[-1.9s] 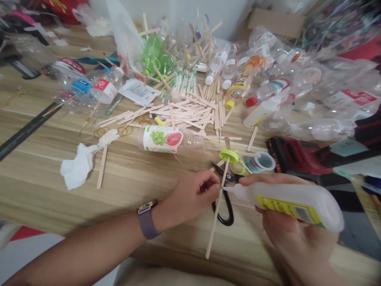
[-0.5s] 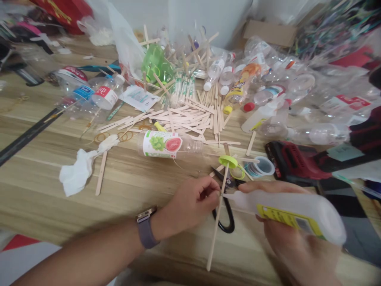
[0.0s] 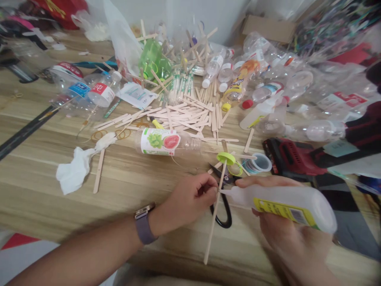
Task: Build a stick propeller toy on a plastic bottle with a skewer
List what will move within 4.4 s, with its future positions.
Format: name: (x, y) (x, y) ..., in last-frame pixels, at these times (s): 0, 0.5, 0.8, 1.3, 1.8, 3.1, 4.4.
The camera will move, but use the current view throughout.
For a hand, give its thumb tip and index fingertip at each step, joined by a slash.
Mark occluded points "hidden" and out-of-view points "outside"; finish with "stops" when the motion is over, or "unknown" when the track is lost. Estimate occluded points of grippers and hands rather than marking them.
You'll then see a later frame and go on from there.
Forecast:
white glue bottle with yellow label: (285, 206) (287, 204) (289, 204) (284, 198) (281, 195) (282, 193) (281, 216)

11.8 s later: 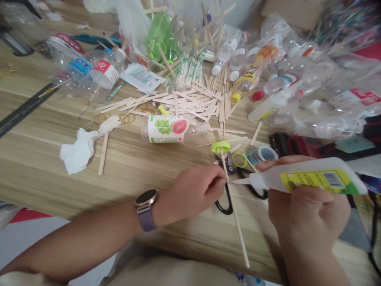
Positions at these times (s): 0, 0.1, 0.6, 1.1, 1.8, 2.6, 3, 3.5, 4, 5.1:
white glue bottle with yellow label: hidden (308, 173) (321, 166) hidden hidden hidden hidden hidden hidden hidden
stick propeller with green bottle cap: (227, 178) (226, 178) (224, 177) (223, 178) (228, 171) (231, 170) (231, 170) (232, 170) (230, 160) (233, 170)
left hand: (222, 181)/(222, 187) (222, 179)/(222, 187) (204, 182)/(215, 170) (240, 209)/(221, 216) (238, 198)/(229, 215) (243, 199)/(230, 215) (242, 197)/(231, 214) (243, 196)/(230, 213) (233, 187)/(216, 201) (239, 193)/(217, 207)

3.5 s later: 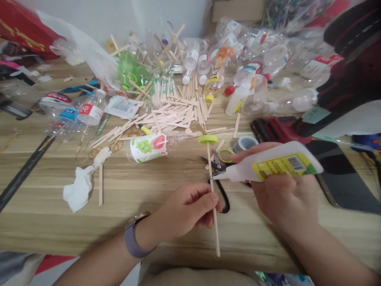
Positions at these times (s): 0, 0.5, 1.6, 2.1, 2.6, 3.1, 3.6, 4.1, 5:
white glue bottle with yellow label: (276, 163) (334, 138) hidden (230, 107) stops
stick propeller with green bottle cap: (211, 170) (208, 161) (210, 170) (210, 170) (213, 176) (225, 162) (234, 164) stops
left hand: (222, 193)/(218, 212) (215, 186)/(205, 203) (217, 190)/(204, 209) (216, 190)/(204, 210) (220, 192)/(209, 210) (225, 203)/(209, 219) (227, 207)/(208, 223) (224, 213)/(207, 226) (225, 210)/(209, 232)
right hand: (279, 175)/(254, 152) (324, 153)/(324, 135) unknown

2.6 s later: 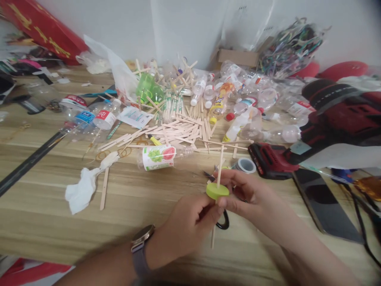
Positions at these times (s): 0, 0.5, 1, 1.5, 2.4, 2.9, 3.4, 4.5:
stick propeller with green bottle cap: (218, 189) (230, 177) (237, 180) (239, 181) (238, 180) (238, 181) (238, 181) (207, 195)
left hand: (224, 205)/(212, 222) (228, 216)/(212, 231) (230, 220)/(212, 234) (227, 225)/(211, 237) (229, 222)/(213, 243) (225, 218)/(214, 240) (225, 216)/(214, 239) (208, 177)/(211, 175)
right hand: (213, 197)/(211, 179) (243, 160)/(227, 159) (259, 161)/(241, 159) (263, 161)/(243, 159) (264, 160)/(240, 159) (264, 160)/(242, 160) (264, 160)/(242, 160) (220, 176)/(212, 176)

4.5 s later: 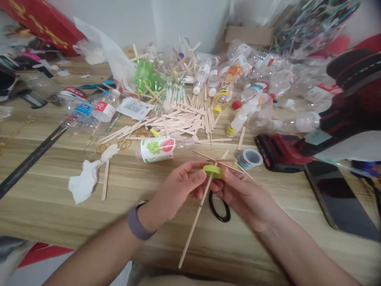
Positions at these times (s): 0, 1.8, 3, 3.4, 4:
stick propeller with green bottle cap: (207, 189) (198, 185) (199, 185) (200, 186) (200, 188)
black smartphone: (342, 199) hidden hidden hidden (354, 193)
left hand: (208, 170)/(212, 167) (198, 158)/(202, 166) (199, 158)/(204, 167) (201, 160)/(205, 169) (201, 161)/(205, 166)

